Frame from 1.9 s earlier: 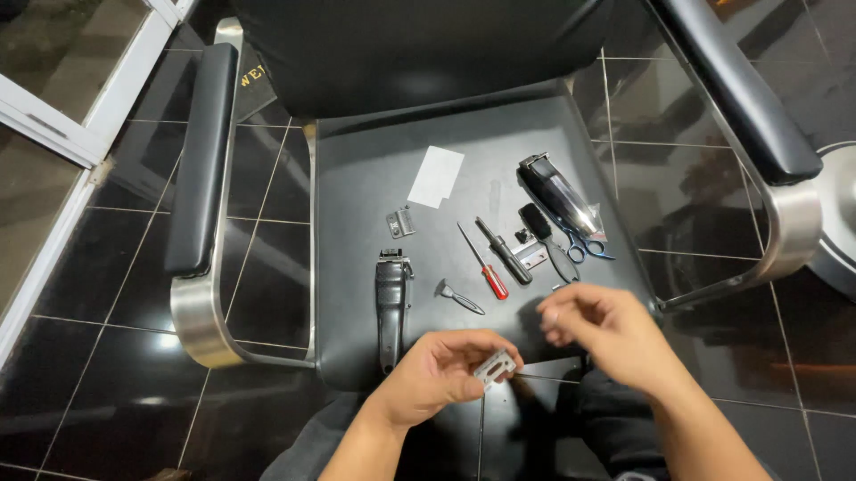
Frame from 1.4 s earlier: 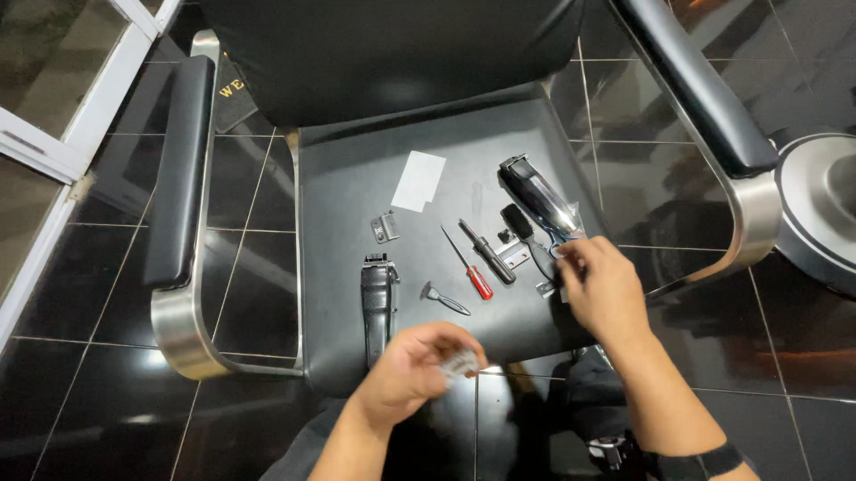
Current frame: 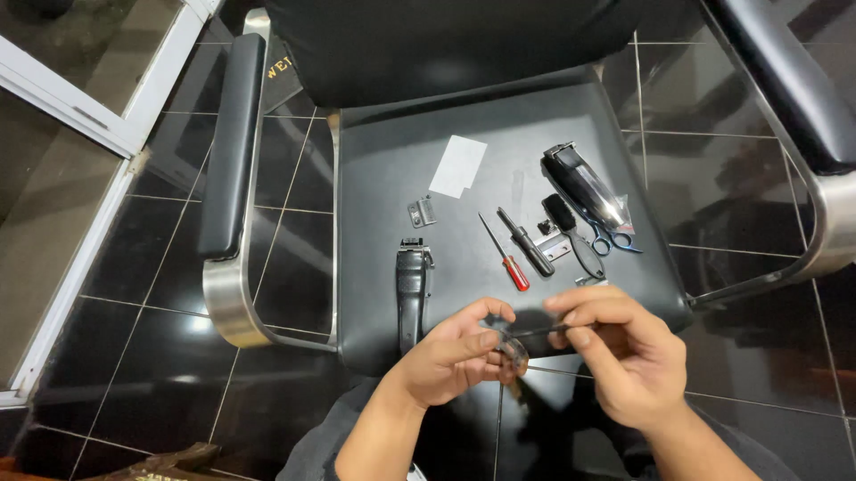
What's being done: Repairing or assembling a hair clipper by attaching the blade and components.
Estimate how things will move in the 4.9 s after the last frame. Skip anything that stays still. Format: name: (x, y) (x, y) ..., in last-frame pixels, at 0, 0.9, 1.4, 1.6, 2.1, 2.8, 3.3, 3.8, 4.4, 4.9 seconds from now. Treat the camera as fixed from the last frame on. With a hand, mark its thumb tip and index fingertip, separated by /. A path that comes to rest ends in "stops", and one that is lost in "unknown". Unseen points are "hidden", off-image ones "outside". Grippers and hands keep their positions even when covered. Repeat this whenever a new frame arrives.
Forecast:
slotted silver clipper blade: (514, 353) (506, 344) (507, 344) (502, 339) (511, 344) (542, 397) (548, 381) (556, 362) (509, 360) (521, 396)
small dark cleaning brush: (535, 330) (526, 334) (529, 329) hidden hidden hidden hidden hidden hidden (520, 438)
left hand: (490, 333)/(511, 319) (485, 331)/(503, 316) (487, 332)/(505, 313) (484, 332)/(500, 309) (499, 345)/(509, 313) (544, 414)/(538, 388) (556, 384)/(558, 371) (550, 370)/(559, 356) (488, 349)/(518, 351) (497, 378)/(525, 379)
right hand: (575, 328)/(572, 321) (558, 345)/(552, 337) (573, 321)/(570, 315) (646, 277)/(651, 276) (619, 280)/(622, 279) (524, 363)/(520, 352) (530, 385)/(529, 375) (511, 400)/(510, 395) (536, 418)/(541, 411) (544, 408)/(550, 396)

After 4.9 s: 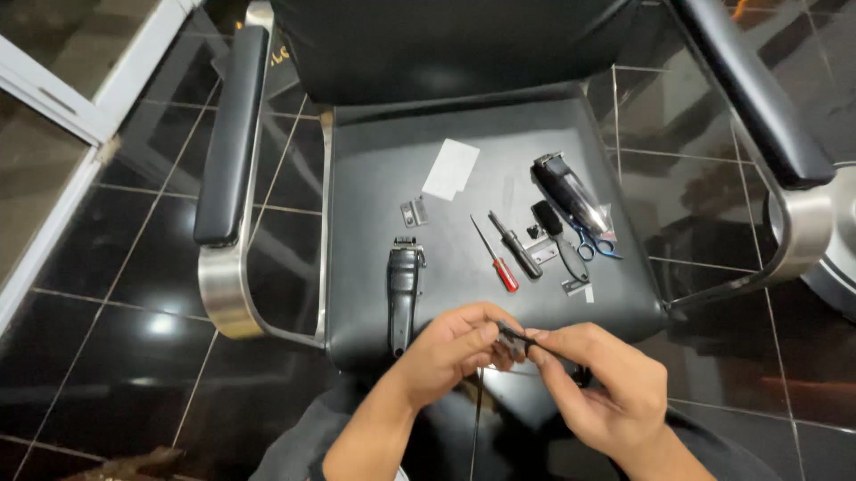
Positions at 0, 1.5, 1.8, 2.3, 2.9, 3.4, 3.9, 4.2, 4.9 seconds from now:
slotted silver clipper blade: (512, 346) (505, 332) (507, 332) (509, 335) (508, 329) (514, 334) (517, 343) (513, 344) (518, 351)
small dark cleaning brush: (527, 341) (528, 345) (530, 343) (536, 333) (529, 347) (544, 326) (539, 349) stops
left hand: (492, 329)/(515, 333) (488, 329)/(510, 322) (493, 340)/(516, 314) (501, 354)/(521, 314) (501, 351)/(517, 307) (502, 351)/(522, 315) (496, 338)/(529, 332) (494, 337)/(526, 336) (500, 341)/(518, 357)
right hand: (537, 345)/(543, 332) (539, 369)/(535, 352) (545, 362)/(540, 350) (553, 349)/(546, 339) (549, 358)/(544, 349) (561, 341)/(561, 326) (550, 355)/(551, 342) (557, 351)/(558, 339) (558, 353)/(560, 343)

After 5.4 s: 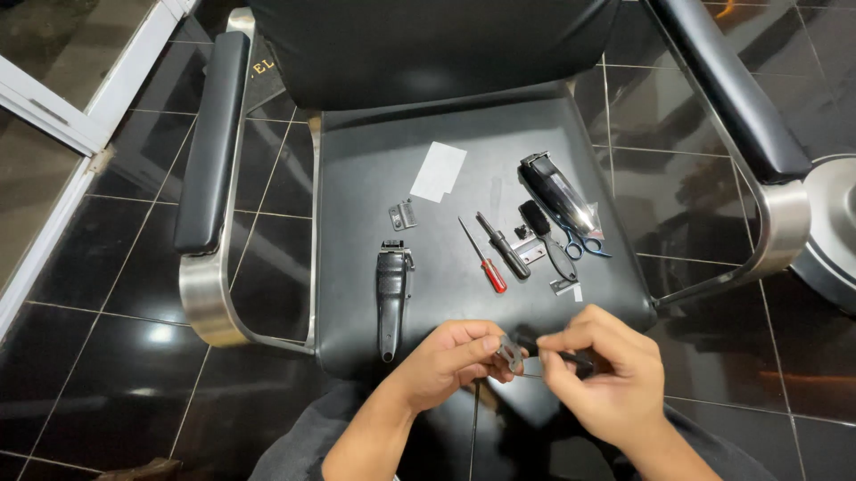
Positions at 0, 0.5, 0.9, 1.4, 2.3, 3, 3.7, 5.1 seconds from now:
slotted silver clipper blade: (510, 353) (507, 347) (509, 347) (509, 343) (506, 325) (505, 320) (492, 326) (497, 342)
small dark cleaning brush: (534, 345) (533, 343) (525, 340) (527, 340) (530, 340) (527, 333) stops
left hand: (494, 339)/(511, 358) (488, 331)/(514, 345) (492, 338)/(510, 346) (494, 336)/(512, 342) (511, 346)/(504, 301) (506, 341)/(504, 335) (500, 341)/(502, 341) (500, 357)/(502, 358)
right hand: (546, 353)/(549, 344) (547, 349)/(550, 341) (537, 345)/(538, 335) (529, 362)/(526, 350) (541, 324)/(532, 322) (519, 338)/(512, 346) (540, 327)/(540, 316) (540, 330)/(540, 320)

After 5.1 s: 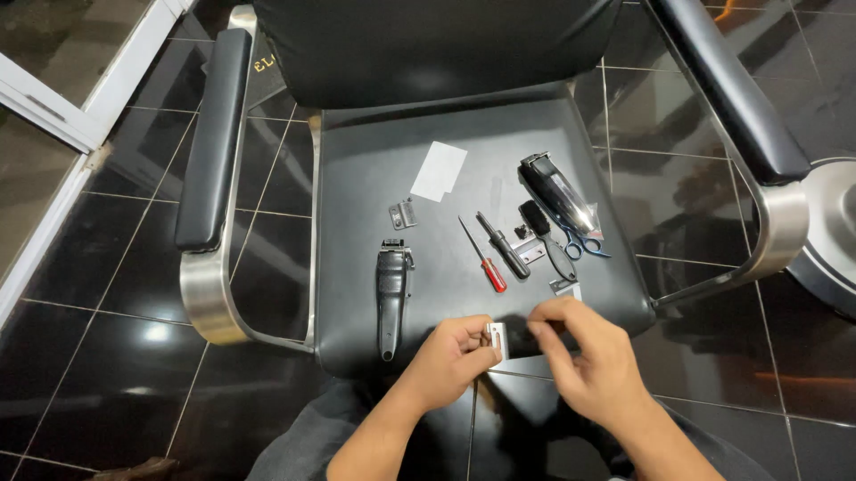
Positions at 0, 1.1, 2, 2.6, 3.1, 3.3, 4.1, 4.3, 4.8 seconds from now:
slotted silver clipper blade: (496, 339) (496, 338) (511, 357) (501, 339) stops
left hand: (499, 354)/(501, 355) (500, 353)/(498, 356) (508, 373)/(499, 375) (502, 353)/(498, 356) stops
right hand: (539, 326)/(540, 317) (528, 340)/(527, 329) (532, 326)/(531, 317) (535, 327)/(535, 324) (546, 328)/(544, 322) (540, 338)/(537, 326) (532, 332)/(533, 323) (539, 337)/(536, 330) (549, 326)/(547, 321)

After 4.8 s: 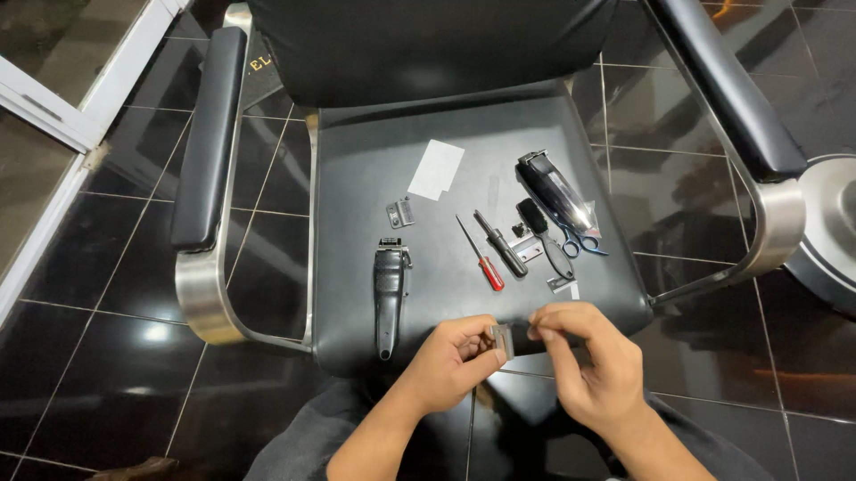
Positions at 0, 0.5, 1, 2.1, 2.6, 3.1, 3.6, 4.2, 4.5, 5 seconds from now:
slotted silver clipper blade: (503, 341) (500, 339) (499, 337) (504, 333) (496, 326) (494, 310) (521, 298) (519, 315) (533, 324) (498, 322)
small dark cleaning brush: (524, 330) (524, 326) (514, 331) (504, 302) (462, 291) stops
black hair clipper body: (389, 295) (389, 295) (389, 295) (389, 295) (389, 295) (389, 295) (398, 266) (396, 279) (425, 311) (462, 340)
left hand: (506, 357)/(499, 359) (504, 355)/(498, 356) (505, 355)/(497, 356) (505, 353)/(506, 347) (497, 347)/(497, 336) (498, 325)/(492, 330) (407, 281)/(417, 286) (412, 289)/(380, 259) (443, 304)/(432, 275) (486, 330)/(475, 298)
right hand: (547, 326)/(545, 321) (543, 329)/(540, 318) (534, 338)/(533, 328) (514, 313)/(513, 305) (476, 322)/(466, 298) (508, 328)/(499, 306) (525, 313)/(521, 289) (519, 323)/(528, 330) (530, 340)/(543, 329) (503, 331)/(515, 327)

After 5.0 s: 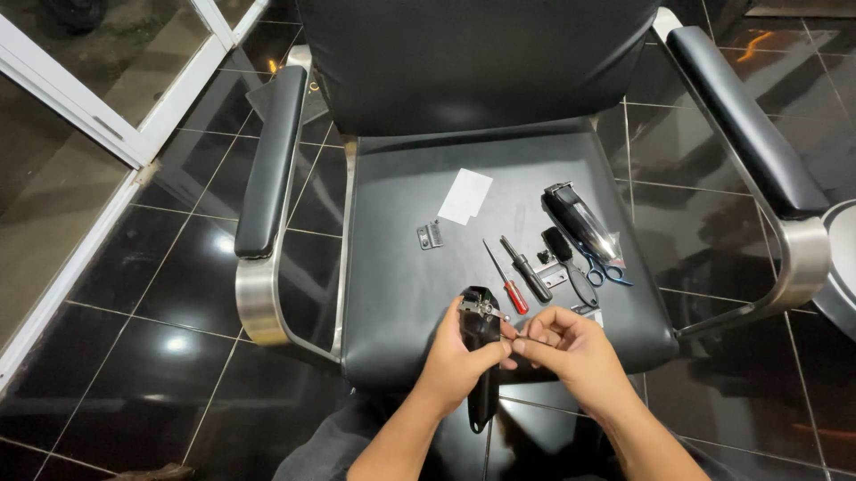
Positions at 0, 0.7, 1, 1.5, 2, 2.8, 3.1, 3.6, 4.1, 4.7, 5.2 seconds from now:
slotted silver clipper blade: (516, 337) (522, 328) (539, 327) (525, 319) (510, 322) (510, 326) (506, 325) (504, 325) (445, 291) (429, 283) (405, 279)
small dark cleaning brush: (477, 304) (477, 304) (477, 304) (477, 304) (477, 304) (477, 304) (477, 304) (477, 304) (477, 304) (481, 309) (438, 283)
black hair clipper body: (481, 350) (477, 349) (487, 350) (505, 371) (506, 373) (504, 375) (500, 375) (497, 378) (453, 351) (440, 349) (412, 345)
left hand: (505, 343)/(494, 312) (503, 340)/(489, 301) (517, 345)/(493, 303) (513, 334)/(511, 321) (510, 331)/(520, 326) (511, 330)/(519, 331) (507, 328)/(516, 328) (503, 324)/(507, 331) (443, 294)/(461, 299) (429, 287)/(446, 295) (404, 282)/(418, 293)
right hand: (521, 345)/(533, 342) (529, 335)/(528, 314) (545, 328)/(542, 306) (546, 322)/(543, 311) (530, 327)/(527, 320) (528, 329)/(535, 337) (521, 330)/(526, 332) (529, 325)/(530, 323) (530, 321)/(533, 311) (486, 326)/(486, 309) (443, 298)/(447, 257)

